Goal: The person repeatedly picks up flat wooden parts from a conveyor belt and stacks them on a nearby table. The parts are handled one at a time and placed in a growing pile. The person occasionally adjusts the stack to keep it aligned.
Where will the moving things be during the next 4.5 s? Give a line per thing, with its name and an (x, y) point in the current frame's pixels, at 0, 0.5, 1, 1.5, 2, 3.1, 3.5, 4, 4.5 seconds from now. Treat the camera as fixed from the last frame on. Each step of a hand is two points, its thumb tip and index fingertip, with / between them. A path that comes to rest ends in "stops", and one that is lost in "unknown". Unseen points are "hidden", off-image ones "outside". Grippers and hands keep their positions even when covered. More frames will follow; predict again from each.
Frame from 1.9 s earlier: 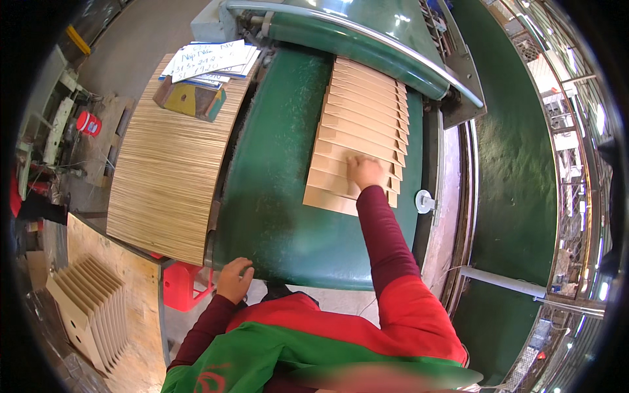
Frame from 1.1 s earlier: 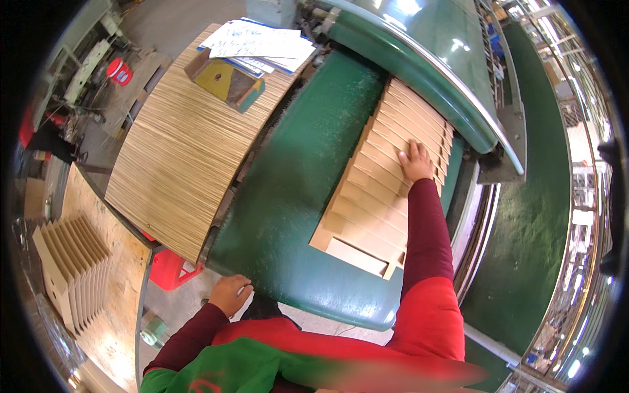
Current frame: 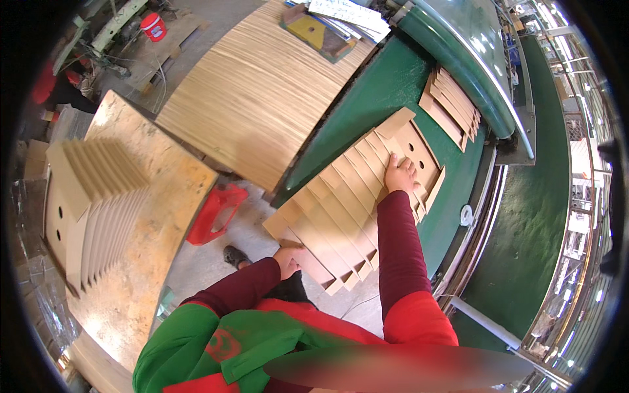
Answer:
bundle of folded brown cardboard blanks: (354, 201) (369, 207) (392, 180) (395, 190) (380, 143) (53, 192) (62, 190) (60, 207) (76, 197)
bundle of folded brown cardboard blanks: (93, 211) (93, 211) (93, 211) (93, 211) (93, 211) (93, 211) (93, 211) (106, 222) (120, 233)
left hand: (300, 250)/(307, 250) (352, 231)/(359, 224) (414, 162)/(395, 167) (370, 172)/(362, 173) (116, 293)/(113, 277) (90, 240)/(87, 234) (92, 237)/(90, 231) (73, 233)/(55, 204) (94, 218)/(80, 189)
right hand: (395, 156)/(410, 159) (415, 155)/(425, 156) (417, 179)/(438, 160) (415, 191)/(429, 168) (445, 200)/(423, 170) (65, 235)/(66, 224) (74, 226)/(76, 216) (86, 222)/(90, 213) (71, 199)/(75, 171)

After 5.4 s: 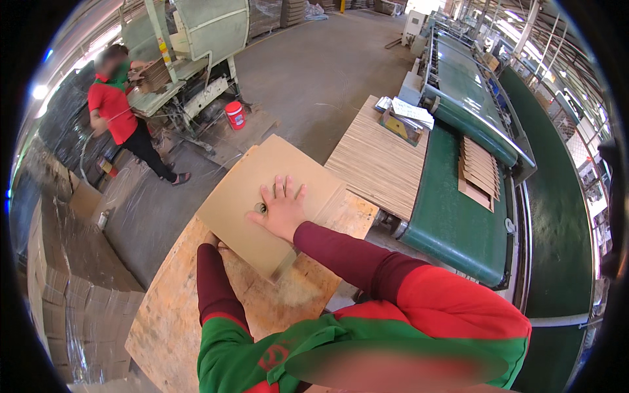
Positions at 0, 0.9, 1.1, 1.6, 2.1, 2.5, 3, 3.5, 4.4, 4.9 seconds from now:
bundle of folded brown cardboard blanks: (271, 201) (295, 234) (294, 233) (281, 207) (246, 186) (251, 180) (249, 194) (235, 200) (239, 195) (225, 193)
bundle of folded brown cardboard blanks: (279, 267) hidden hidden hidden (275, 245) (272, 233) (287, 231) (276, 208) (277, 233) (260, 232)
left hand: (215, 220)/(224, 222) (287, 304)/(296, 298) (303, 290)/(310, 280) (295, 266)/(305, 256) (293, 251)/(305, 245) (257, 197)/(238, 176) (255, 224)/(225, 183) (247, 242)/(214, 200) (236, 218)/(225, 202) (230, 194)/(212, 196)
right hand: (252, 215)/(267, 185) (300, 251)/(283, 219) unknown

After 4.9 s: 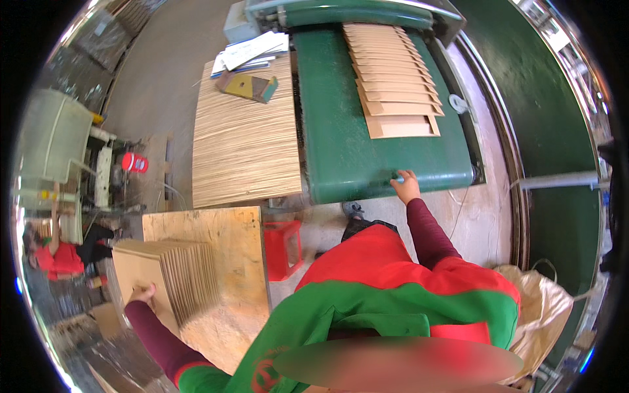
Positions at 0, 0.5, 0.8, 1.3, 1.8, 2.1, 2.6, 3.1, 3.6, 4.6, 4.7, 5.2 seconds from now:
bundle of folded brown cardboard blanks: (152, 280) (147, 277) (146, 277) (147, 276) (146, 277) (146, 278) (146, 278) (140, 279) (146, 286) (152, 288) stops
bundle of folded brown cardboard blanks: (199, 277) (187, 261) (195, 269) (194, 267) (194, 269) (197, 270) (197, 271) (194, 283) (196, 283) (197, 285) stops
bundle of folded brown cardboard blanks: (395, 90) (399, 97) (400, 98) (399, 102) (400, 104) (404, 104) (405, 107) (409, 104) (410, 91) (402, 82) (401, 81) (398, 77)
left hand: (153, 283)/(149, 287) (163, 284)/(136, 287) (163, 284)/(137, 290) (158, 282)/(142, 287) (159, 281)/(138, 288) (160, 285)/(135, 288) (155, 280)/(144, 287) (150, 287)/(137, 284) (151, 294)/(134, 293) (151, 294)/(136, 297) (155, 298)/(141, 298) (154, 301)/(140, 300)
right hand: (393, 181)/(400, 172) (396, 145)/(403, 139) (402, 148)/(401, 140) (403, 151)/(403, 143) (408, 154)/(403, 140) (418, 146)/(412, 132) (419, 149)/(412, 134) (410, 143)/(408, 134) (416, 115)/(409, 97) (409, 89)/(398, 66) (409, 88)/(399, 66) (407, 80)/(394, 56)

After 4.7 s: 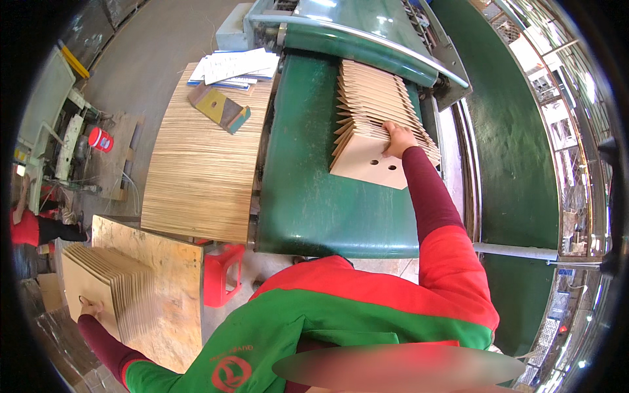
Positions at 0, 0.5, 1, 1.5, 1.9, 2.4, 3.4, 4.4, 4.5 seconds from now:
bundle of folded brown cardboard blanks: (138, 295) (138, 300) (138, 300) (140, 301) (130, 282) (139, 293) hidden hidden hidden
bundle of folded brown cardboard blanks: (380, 147) (379, 141) (374, 136) (374, 149) (374, 146) (358, 190) (84, 285) (111, 294) (111, 294)
left hand: (98, 300)/(84, 296) (97, 304)/(83, 298) (97, 310)/(86, 302) (99, 308)/(81, 301) (106, 307)/(89, 291) (102, 281)/(85, 274) (181, 358)/(174, 360) stops
right hand: (386, 154)/(384, 128) (388, 145)/(383, 114) (387, 135)/(386, 105) (387, 149)/(389, 116) (391, 139)/(390, 106) (376, 196)/(385, 170) (98, 292)/(83, 294) (131, 348)/(117, 342) (137, 349)/(124, 344)

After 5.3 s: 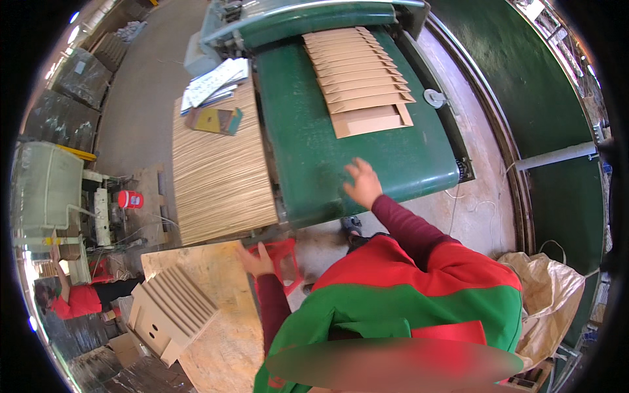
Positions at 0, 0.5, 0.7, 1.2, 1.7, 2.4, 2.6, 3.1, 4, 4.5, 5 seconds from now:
bundle of folded brown cardboard blanks: (361, 86) (361, 86) (361, 86) (361, 86) (361, 86) (353, 104) (353, 122) (352, 169) (348, 96) (344, 109) (330, 173)
left hand: (259, 244)/(238, 245) (279, 205)/(247, 208) (281, 207)/(247, 207) (284, 217)/(248, 210) unknown
right hand: (347, 185)/(348, 168) (370, 139)/(370, 119) (364, 116)/(373, 98) (353, 93)/(362, 92) (350, 81)/(352, 72) (340, 75)/(346, 63) unknown

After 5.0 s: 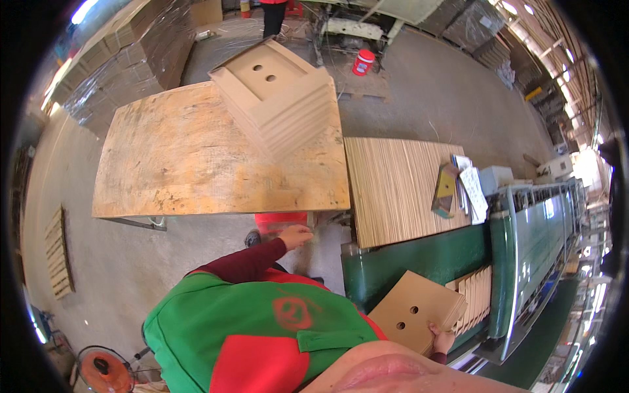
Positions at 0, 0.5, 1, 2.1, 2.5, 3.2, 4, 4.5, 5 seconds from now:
bundle of folded brown cardboard blanks: (418, 312) (268, 119) (234, 36) (263, 91) (273, 82) (280, 87) (267, 87) (256, 82) (247, 78)
left hand: (315, 237)/(312, 232) (300, 178)/(313, 127) (223, 46)/(234, 54) (265, 116)/(261, 120) (276, 78)/(263, 58) (295, 93)/(291, 74) (282, 75)/(279, 60) (271, 71)/(257, 66) (265, 68)/(253, 64)
right hand: (433, 325)/(442, 324) (444, 194)/(455, 156) outside/(321, 1) (308, 71)/(301, 62) (286, 69)/(296, 61) (304, 65)/(306, 62) (392, 312)/(394, 312) (426, 308)/(429, 313) (441, 305)/(445, 313)

